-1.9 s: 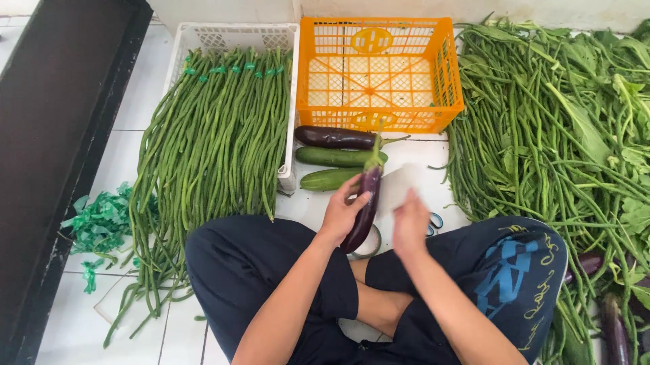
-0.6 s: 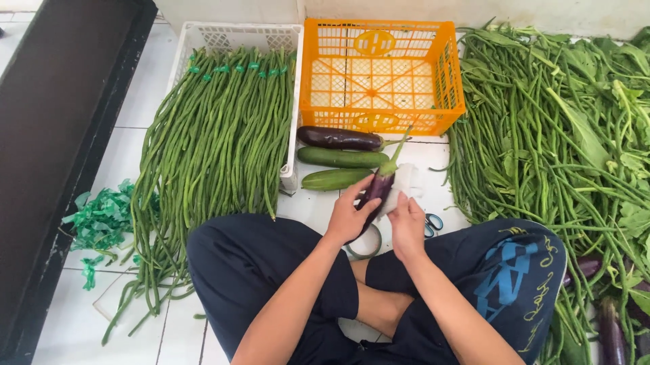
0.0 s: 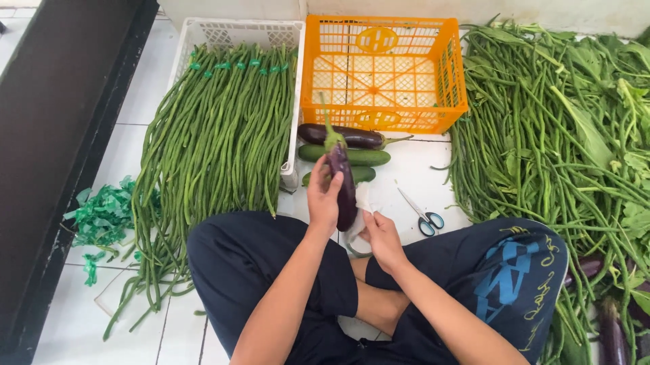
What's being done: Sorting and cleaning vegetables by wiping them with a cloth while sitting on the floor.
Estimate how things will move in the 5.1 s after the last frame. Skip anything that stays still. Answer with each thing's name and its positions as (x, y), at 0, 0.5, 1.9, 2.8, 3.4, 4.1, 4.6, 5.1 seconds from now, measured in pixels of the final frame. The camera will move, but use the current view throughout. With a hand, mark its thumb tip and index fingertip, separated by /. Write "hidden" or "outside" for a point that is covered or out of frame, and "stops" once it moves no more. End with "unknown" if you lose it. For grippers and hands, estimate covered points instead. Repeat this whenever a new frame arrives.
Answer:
purple eggplant with long stem: (342, 182) (372, 195) (372, 187) (375, 195) (355, 180) (379, 202) (361, 185) (376, 196)
white cloth: (361, 210) (403, 184) (396, 182) (410, 181) (364, 225) (413, 183) (367, 223) (409, 189)
left hand: (341, 173)/(326, 156) (382, 205)/(369, 175) (375, 201)/(364, 173) (377, 200)/(372, 180) (351, 179)/(345, 163) (387, 214)/(377, 184) (364, 186)/(348, 164) (378, 199)/(373, 181)
right hand: (367, 213)/(361, 228) (410, 188)/(397, 182) (402, 187)/(388, 185) (426, 183)/(410, 175) (369, 210)/(358, 217) (426, 185)/(412, 177) (373, 204)/(361, 212) (422, 188)/(406, 181)

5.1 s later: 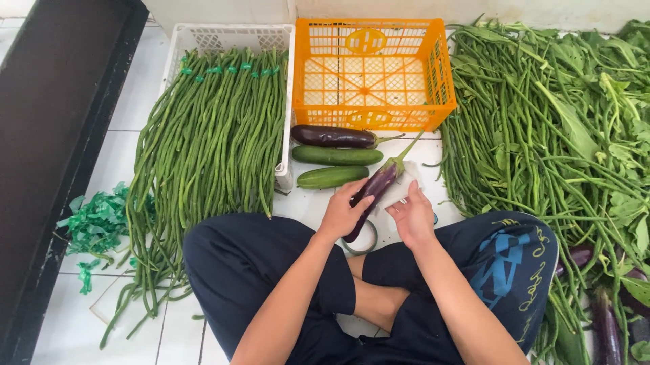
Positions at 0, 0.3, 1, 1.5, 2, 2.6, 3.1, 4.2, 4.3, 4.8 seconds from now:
purple eggplant with long stem: (370, 194) (366, 193) (361, 189) (360, 186) (364, 192) (357, 188) (373, 196) (370, 190) (368, 190) (357, 178)
white cloth: (402, 186) (395, 184) (381, 195) (371, 202) (384, 191) (366, 216) (398, 183) (396, 183) (392, 183) (362, 220)
left hand: (371, 196)/(366, 179) (373, 205)/(361, 178) (364, 189)/(355, 170) (361, 186)/(352, 166) (370, 195)/(358, 179) (356, 184)/(348, 175) (373, 197)/(363, 185) (374, 200)/(364, 180) (375, 201)/(362, 180) (356, 182)/(349, 165)
right hand: (415, 184)/(399, 179) (406, 182)/(390, 180) (391, 190)/(379, 190) (380, 196)/(370, 201) (395, 192)/(383, 192) (373, 202)/(361, 207) (405, 185)/(392, 185) (406, 186)/(393, 186) (401, 184)/(387, 185) (374, 198)/(362, 200)

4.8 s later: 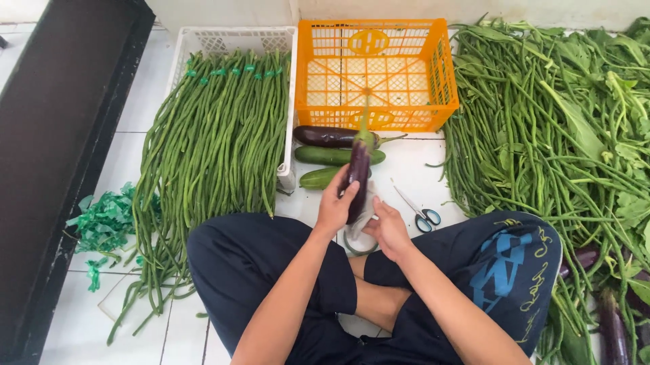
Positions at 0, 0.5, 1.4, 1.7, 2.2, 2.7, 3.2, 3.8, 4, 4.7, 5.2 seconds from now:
purple eggplant with long stem: (357, 177) (366, 196) (338, 167) (339, 168) (376, 188) (357, 183) (347, 175) (361, 191) (336, 173) (361, 194) (347, 187)
white cloth: (363, 220) (388, 180) (386, 191) (385, 190) (416, 168) (381, 187) (354, 187) (371, 177) (359, 195) (361, 175) (401, 204)
left hand: (356, 182)/(349, 165) (363, 187)/(360, 178) (339, 171)/(328, 157) (344, 176)/(330, 160) (380, 202)/(369, 177) (365, 199)/(352, 178) (347, 187)/(338, 172) (360, 187)/(351, 174) (338, 174)/(331, 163) (359, 185)/(357, 175) (343, 174)/(344, 171)
right hand: (375, 197)/(363, 200) (386, 199)/(379, 203) (402, 186)/(385, 183) (390, 199)/(381, 204) (412, 189)/(404, 191) (392, 191)/(383, 199) (364, 203)/(356, 202) (378, 197)/(371, 200) (368, 208)/(358, 203) (374, 192)/(365, 189) (421, 190)/(411, 195)

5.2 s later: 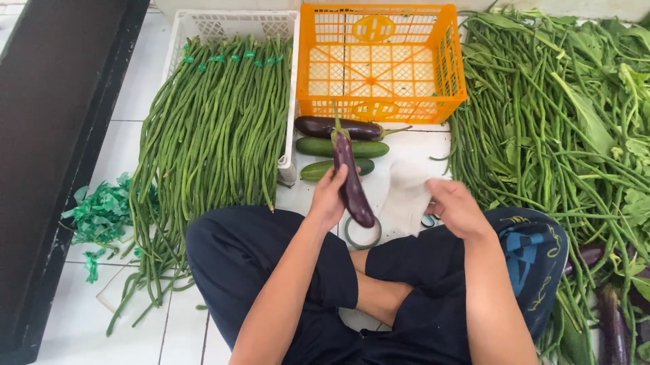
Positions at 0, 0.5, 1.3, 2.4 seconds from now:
purple eggplant with long stem: (349, 179) (363, 193) stops
white cloth: (405, 198) (373, 166) (409, 161) (375, 164)
left hand: (346, 167)/(347, 163) (363, 179)/(363, 171) (371, 183)/(368, 173) (365, 178)/(364, 170)
right hand: (426, 184)/(415, 189) (379, 183)/(374, 190) (414, 170)/(415, 188) (382, 186)/(383, 198)

